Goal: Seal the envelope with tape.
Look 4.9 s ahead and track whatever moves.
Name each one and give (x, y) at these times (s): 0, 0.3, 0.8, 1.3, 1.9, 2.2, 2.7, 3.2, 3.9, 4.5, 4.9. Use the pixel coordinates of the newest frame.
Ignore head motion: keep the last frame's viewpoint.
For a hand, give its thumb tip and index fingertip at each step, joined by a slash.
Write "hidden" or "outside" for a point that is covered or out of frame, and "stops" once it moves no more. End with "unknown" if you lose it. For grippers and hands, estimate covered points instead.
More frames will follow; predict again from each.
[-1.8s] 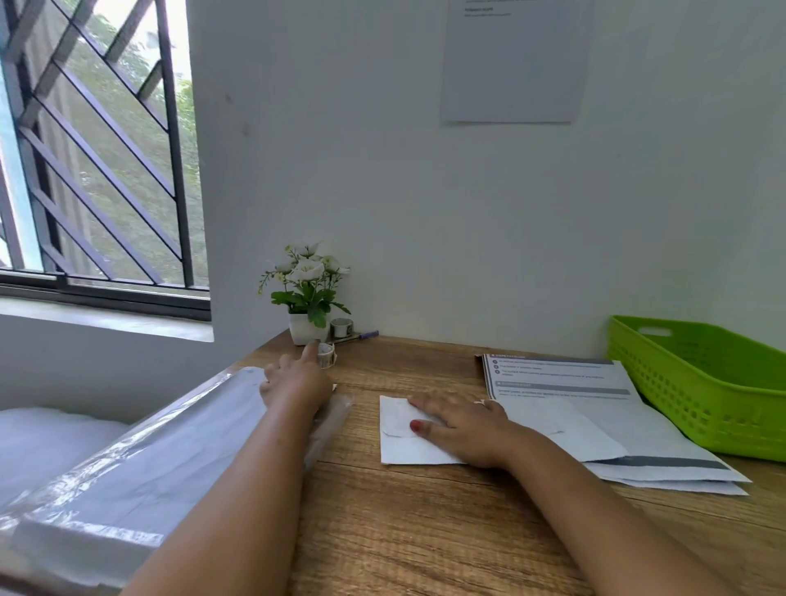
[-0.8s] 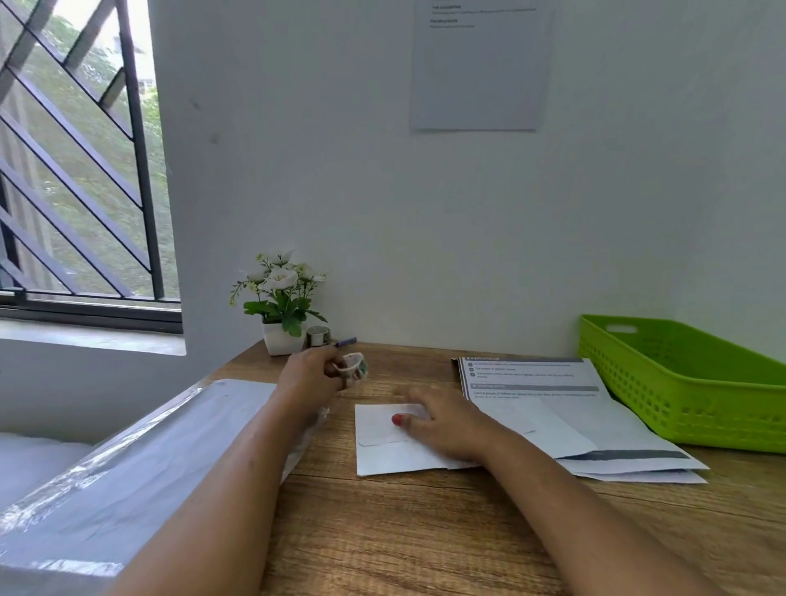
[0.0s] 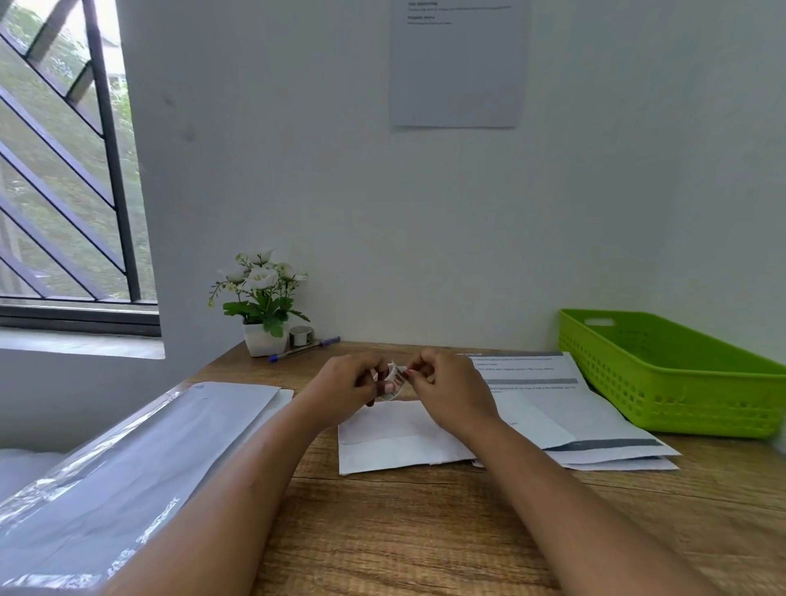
white envelope: (445, 433) (445, 433) (445, 433) (445, 433) (445, 433) (445, 433) (445, 433) (445, 433) (445, 433) (452, 430) (470, 435)
roll of patterned tape: (387, 381) (368, 382) (332, 374) (337, 369) (305, 364) stops
stamp-like piece of tape: hidden (424, 358) (413, 362) (415, 374) (417, 378) (411, 377) (402, 374) (403, 372) (411, 378) (479, 361) (509, 391)
left hand: (384, 384)/(386, 380) (364, 377)/(364, 374) (337, 387)/(328, 364) (340, 384)/(348, 369) (335, 386)/(319, 363) (376, 372)/(370, 370) (397, 380)/(397, 382) (393, 372)/(393, 370) (397, 374)/(402, 362) (447, 398)/(453, 362) (465, 429)/(477, 408)
right hand: (406, 367)/(404, 369) (428, 356)/(426, 364) (430, 360)/(419, 360) (416, 372)/(419, 366) (425, 370)/(419, 367) (422, 372)/(419, 368) (414, 372)/(414, 366) (407, 383)/(407, 372) (412, 388)/(416, 371) (485, 370)/(476, 353) (508, 405)/(501, 384)

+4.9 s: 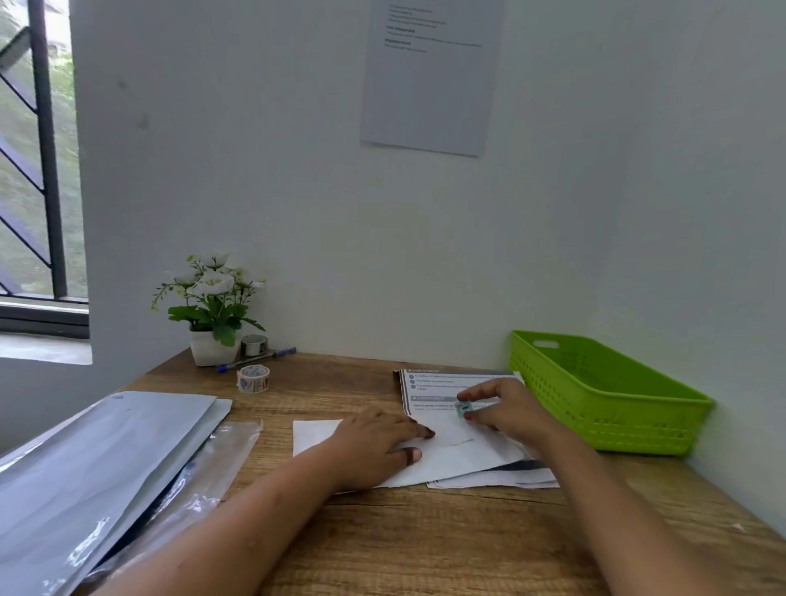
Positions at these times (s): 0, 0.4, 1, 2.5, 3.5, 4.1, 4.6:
left hand: (420, 447)/(433, 426) (418, 445)/(432, 427) (418, 446)/(433, 428) (418, 445)/(433, 428) (418, 446)/(432, 428) (417, 446)/(430, 428) (412, 441)/(417, 419)
right hand: (463, 422)/(457, 402) (473, 424)/(463, 406) (471, 426)/(456, 407) (466, 423)/(454, 406) (481, 419)/(465, 421) (476, 417)/(455, 413) (476, 426)/(464, 417)

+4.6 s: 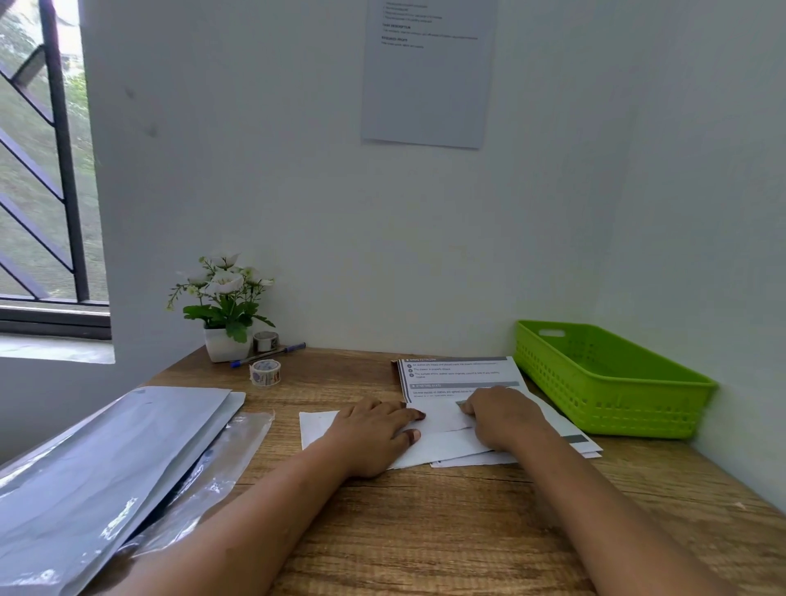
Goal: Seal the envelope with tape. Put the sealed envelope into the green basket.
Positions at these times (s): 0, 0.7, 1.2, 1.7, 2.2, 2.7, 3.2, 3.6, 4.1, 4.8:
white envelope: (426, 437) (426, 437) (426, 437) (396, 424) (493, 359) (633, 346) (663, 378) (643, 379) (659, 379) (659, 379)
stamp-like piece of tape: (464, 406) (464, 404) (464, 404) (439, 333) (471, 260) (572, 293) hidden hidden hidden hidden
printed paper sheet: (464, 382) (464, 382) (464, 382) (464, 382) (464, 382) (464, 382) (464, 382) (464, 382) (475, 401) (468, 401)
left hand: (417, 428)/(422, 407) (414, 428)/(413, 403) (414, 427)/(402, 393) (382, 371)/(378, 376) (443, 317)/(435, 313) (593, 343)/(577, 326) (638, 383)/(628, 362) (561, 383)/(540, 353) (409, 400)/(393, 367) (427, 403)/(417, 367)
right hand: (480, 414)/(469, 406) (478, 414)/(471, 399) (476, 410)/(472, 398) (473, 391)/(488, 372) (509, 388)/(524, 369) (671, 383)/(664, 378) (694, 381)/(701, 369) (669, 359)/(688, 343) (466, 404)/(475, 377) (458, 401)/(503, 368)

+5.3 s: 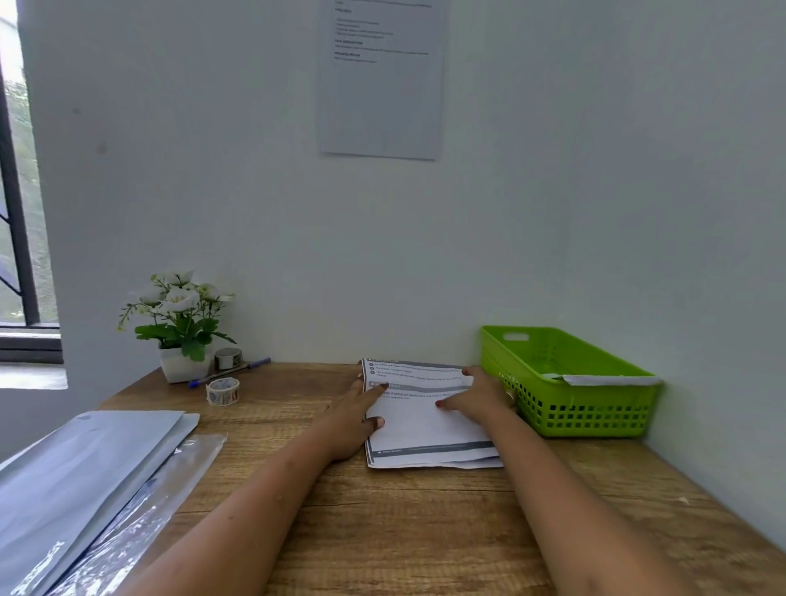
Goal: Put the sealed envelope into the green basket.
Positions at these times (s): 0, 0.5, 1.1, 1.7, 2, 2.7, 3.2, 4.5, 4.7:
printed paper sheet: (425, 413) (382, 415) (363, 408) (372, 422) (379, 431) (401, 429) (390, 434) (378, 426) (376, 427)
stack of printed papers: (461, 463) (488, 462) (463, 452) (426, 492) (429, 493) (398, 398) stops
left hand: (382, 415)/(384, 377) (334, 360)/(316, 337) (310, 365)/(316, 352) (328, 362)/(326, 337) (374, 373)/(376, 379) (309, 359)/(315, 359) (362, 379)/(364, 390) (355, 389)/(357, 388) (352, 405)/(355, 403)
right hand: (435, 403)/(465, 373) (435, 380)/(445, 366) (422, 368)/(442, 328) (391, 375)/(388, 377) (392, 375)/(385, 381) (414, 362)/(407, 369) (391, 367)/(384, 375) (393, 373)/(382, 371) (386, 393)/(376, 389)

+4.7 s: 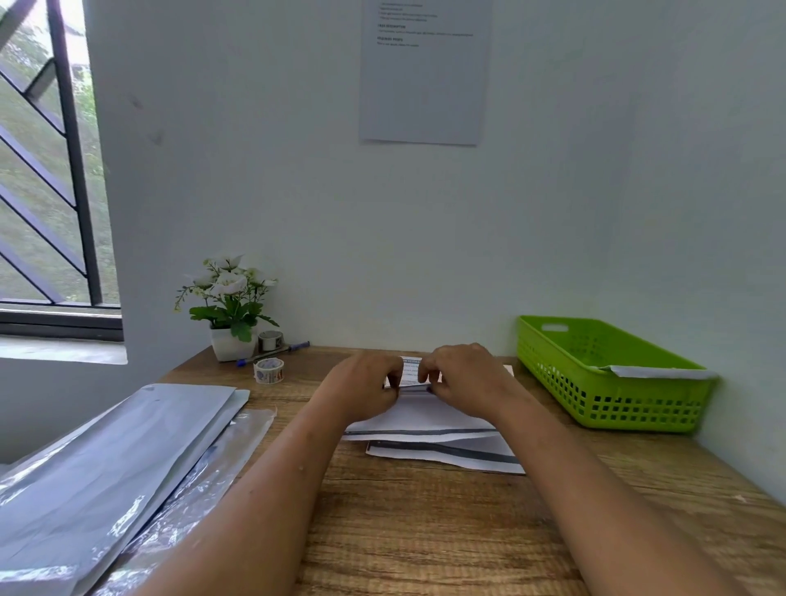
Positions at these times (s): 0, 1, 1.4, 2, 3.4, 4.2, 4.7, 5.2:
printed paper sheet: (420, 409) (410, 431) (417, 427) (427, 424) (408, 396) (432, 410) (427, 397) (412, 385)
left hand: (393, 388)/(396, 386) (400, 411)/(390, 422) (397, 407)/(384, 417) (405, 408)/(380, 390) (371, 320)/(386, 339) (424, 414)/(414, 397) (424, 411)/(417, 398) (407, 374)/(405, 377)
right hand: (427, 378)/(416, 373) (410, 399)/(403, 399) (437, 394)/(435, 400) (453, 389)/(470, 387) (457, 344)/(456, 356) (452, 390)/(458, 362) (472, 382)/(456, 355) (422, 377)/(415, 387)

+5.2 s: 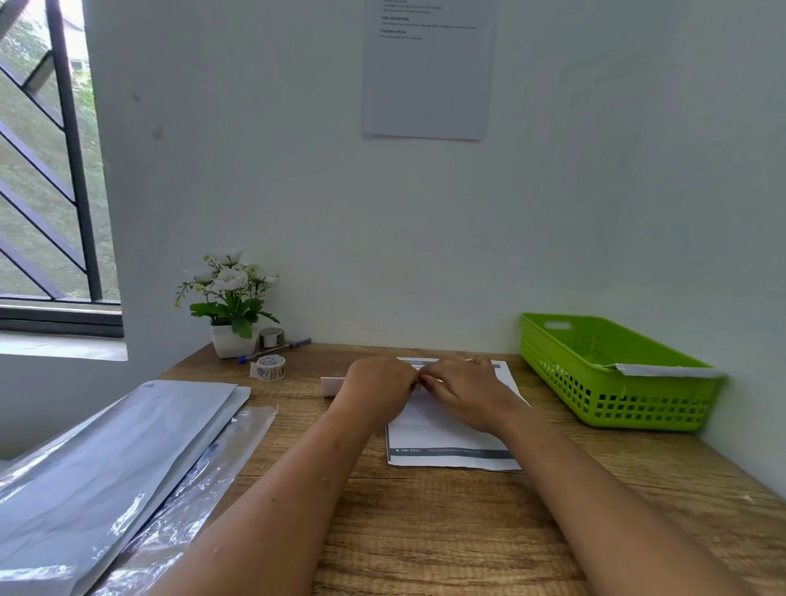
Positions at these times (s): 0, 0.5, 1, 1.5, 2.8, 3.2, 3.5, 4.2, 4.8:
printed paper sheet: (415, 382) (423, 375) (413, 366) (398, 362) (419, 380) (417, 376) (416, 375) (415, 373) (410, 363)
left hand: (409, 371)/(408, 375) (412, 366)/(408, 369) (365, 356)/(369, 357) (327, 361)/(332, 351) (396, 354)/(402, 360) (376, 350)/(384, 353) (371, 349)/(379, 353) (377, 352)/(386, 356) (362, 345)/(367, 352)
right hand: (425, 374)/(418, 385) (439, 363)/(432, 365) (459, 355)/(451, 358) (461, 353)/(454, 359) (443, 359)/(440, 370) (467, 356)/(466, 369) (470, 353)/(466, 363) (447, 362)/(449, 353) (463, 349)/(455, 352)

